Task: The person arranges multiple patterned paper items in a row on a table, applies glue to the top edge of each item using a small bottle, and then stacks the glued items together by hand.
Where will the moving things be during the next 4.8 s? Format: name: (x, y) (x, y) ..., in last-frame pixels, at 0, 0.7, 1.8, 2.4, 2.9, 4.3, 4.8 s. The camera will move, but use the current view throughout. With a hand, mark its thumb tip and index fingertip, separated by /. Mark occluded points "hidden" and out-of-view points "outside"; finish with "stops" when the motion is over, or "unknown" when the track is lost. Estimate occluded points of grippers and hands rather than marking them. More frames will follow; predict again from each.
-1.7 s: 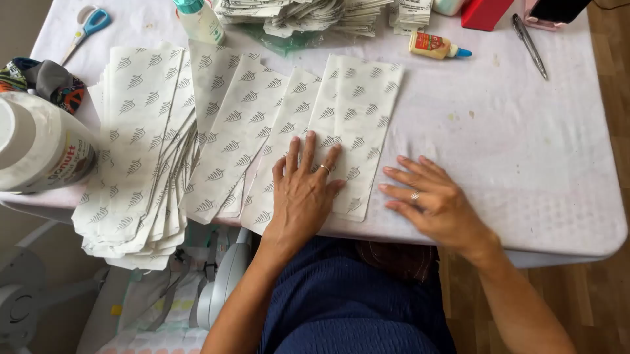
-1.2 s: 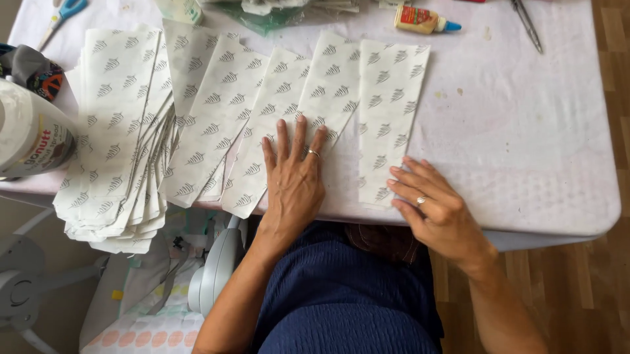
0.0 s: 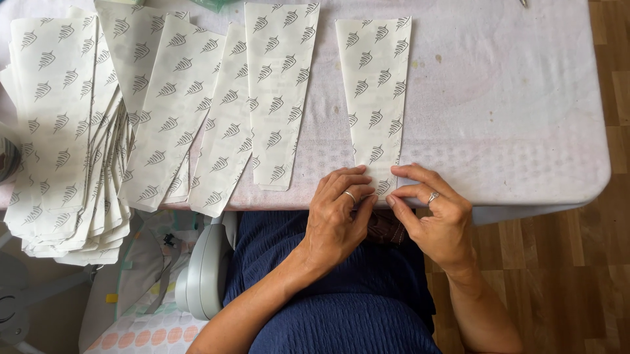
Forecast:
leaf-patterned paper sleeve: (375, 103) (374, 108) (475, 102) (475, 102) (475, 102) (536, 95) (590, 101)
leaf-patterned paper sleeve: (279, 93) (279, 93) (378, 103) (372, 107) (371, 105) (479, 99) (539, 99)
left hand: (378, 192)/(372, 191) (367, 196)/(372, 190) (385, 202)/(379, 168) (368, 208)/(363, 199) (370, 193)/(360, 197) (460, 191)/(473, 160) (508, 191)/(523, 161)
right hand: (387, 194)/(394, 195) (390, 191)/(388, 181) (414, 199)/(405, 185) (384, 203)/(385, 196) (380, 196)/(390, 196) (538, 182)/(537, 167) (603, 185)/(597, 170)

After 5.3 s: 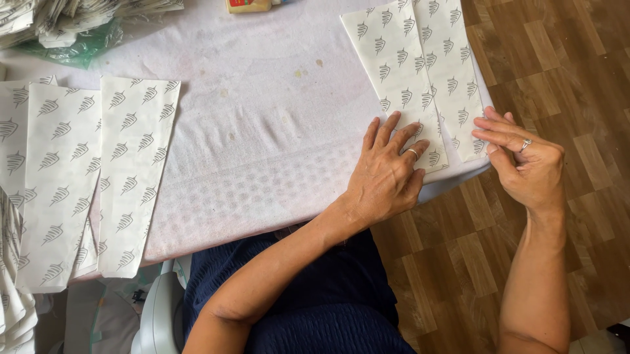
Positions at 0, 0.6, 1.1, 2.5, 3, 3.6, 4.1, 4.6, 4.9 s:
leaf-patterned paper sleeve: (450, 69) (448, 74) (458, 79) (460, 72) stops
leaf-patterned paper sleeve: (399, 84) (394, 84) (412, 79) (420, 80) stops
leaf-patterned paper sleeve: (134, 172) (134, 172) (134, 172) (222, 117) (216, 135) (222, 134) (227, 133) (295, 108) (370, 92)
left hand: (420, 172)/(425, 144) (398, 171)/(409, 149) (438, 163)/(438, 151) (259, 135)/(224, 118) (256, 229)/(250, 212) (256, 221)/(250, 226) (251, 223)/(249, 207) (322, 198)/(331, 162) (381, 183)/(395, 150)
right hand: (493, 140)/(475, 133) (474, 142)/(474, 127) (477, 141)/(476, 126) (263, 226)/(255, 213) (265, 231)/(256, 217) (267, 216)/(274, 215) (278, 211)/(274, 210) (422, 164)/(422, 147) (432, 162)/(434, 146)

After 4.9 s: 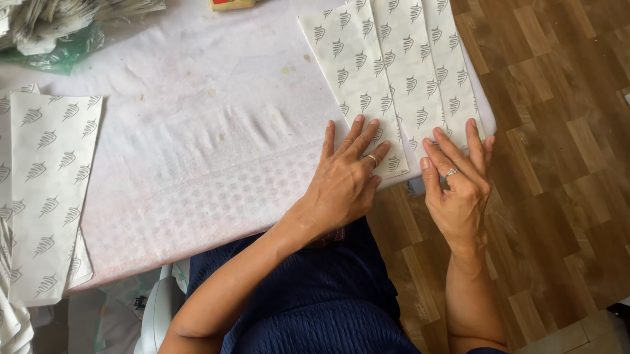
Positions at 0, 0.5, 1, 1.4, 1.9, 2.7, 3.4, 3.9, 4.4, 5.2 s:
leaf-patterned paper sleeve: (359, 88) (361, 86) (372, 84) stops
leaf-patterned paper sleeve: (47, 192) (47, 192) (47, 192) (54, 191) (178, 143) (223, 134) (243, 125) (237, 128) (239, 126) (317, 100)
leaf-patterned paper sleeve: (5, 157) (5, 157) (5, 157) (5, 159) (138, 136) (145, 146) stops
left hand: (374, 180)/(387, 146) (378, 178)/(392, 143) (296, 175)/(293, 144) (60, 232)/(38, 202) (204, 182)/(169, 153) (284, 229)/(285, 213) (286, 220)/(276, 204) (277, 214)/(273, 213) (278, 210)/(276, 202) (341, 192)/(344, 156)
right hand: (424, 157)/(425, 140) (437, 154)/(443, 135) (464, 152)/(466, 137) (407, 154)/(413, 135) (218, 246)/(196, 221) (298, 218)/(290, 197) (293, 213)/(292, 202) (291, 208)/(293, 205) (294, 201)/(292, 200) (386, 170)/(382, 154)

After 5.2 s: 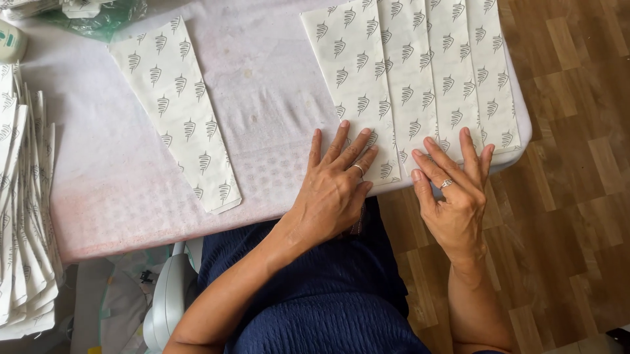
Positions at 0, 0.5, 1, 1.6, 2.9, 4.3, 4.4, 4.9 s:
leaf-patterned paper sleeve: (180, 113) (180, 113) (244, 102) (310, 101) stops
left hand: (367, 186)/(375, 150) (267, 181)/(276, 155) (291, 189)/(288, 162) (352, 180)/(346, 155) (328, 185)/(325, 187) (314, 191)/(323, 169) (292, 195)/(288, 169) (6, 212)/outside
right hand: (416, 169)/(415, 151) (409, 176)/(405, 160) (366, 182)/(358, 167) (385, 179)/(374, 167) (338, 184)/(344, 184) (363, 179)/(360, 158) (367, 178)/(362, 167) (352, 180)/(354, 170)

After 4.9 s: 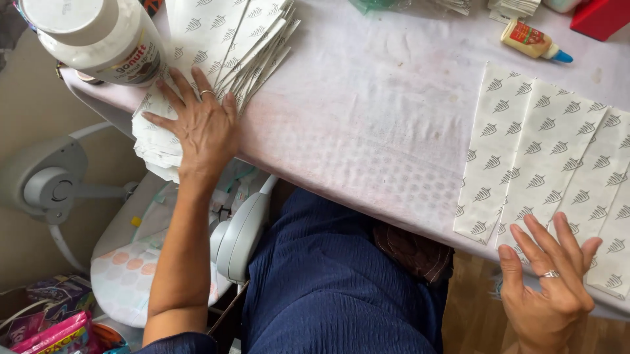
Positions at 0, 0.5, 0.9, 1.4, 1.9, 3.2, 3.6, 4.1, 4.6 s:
leaf-patterned paper sleeve: hidden (326, 72) (379, 100) (393, 120) (429, 127) (434, 130) (455, 136) (462, 137) (463, 140)
leaf-patterned paper sleeve: hidden hidden (355, 115) (353, 111) (365, 107) (365, 107) (365, 107) (365, 107) (382, 107)
leaf-patterned paper sleeve: hidden (257, 94) (274, 85) stops
left hand: (227, 92)/(192, 69) (368, 171)/(336, 115) (367, 175)/(394, 140) (370, 185)/(394, 174) (395, 216)/(407, 204) (388, 205)/(399, 196) (417, 213)/(431, 198) (423, 216)/(441, 200) (352, 192)/(393, 160)
right hand: (506, 241)/(513, 234) (459, 232)/(466, 220) (393, 210)/(393, 179) (402, 230)/(400, 206) (405, 221)/(414, 208) (422, 217)/(422, 209) (481, 231)/(491, 214) (474, 232)/(486, 216) (432, 221)/(435, 203)

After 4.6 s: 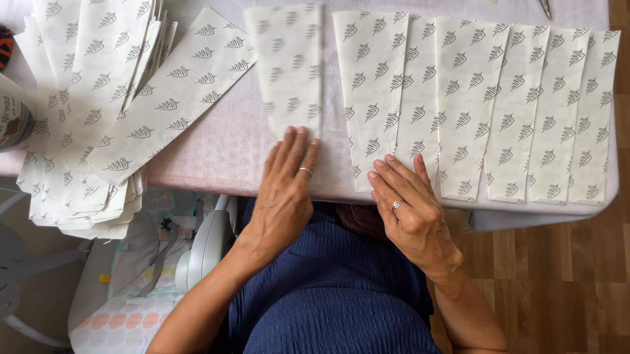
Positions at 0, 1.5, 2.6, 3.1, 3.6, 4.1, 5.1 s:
leaf-patterned paper sleeve: (288, 90) (328, 99) stops
leaf-patterned paper sleeve: (177, 93) (177, 93) (275, 83) (289, 85) (290, 91) (280, 98) (281, 96)
left hand: (289, 186)/(317, 141) (322, 180)/(321, 181) (248, 164)/(272, 129) (285, 139)/(282, 108) (264, 140)/(287, 118) (276, 189)/(275, 182) (284, 181)/(278, 172)
right hand: (372, 190)/(367, 172) (337, 183)/(345, 185) (340, 187)/(334, 176) (341, 190)/(331, 174) (341, 188)/(331, 171) (289, 194)/(291, 182) (291, 184)/(292, 182)

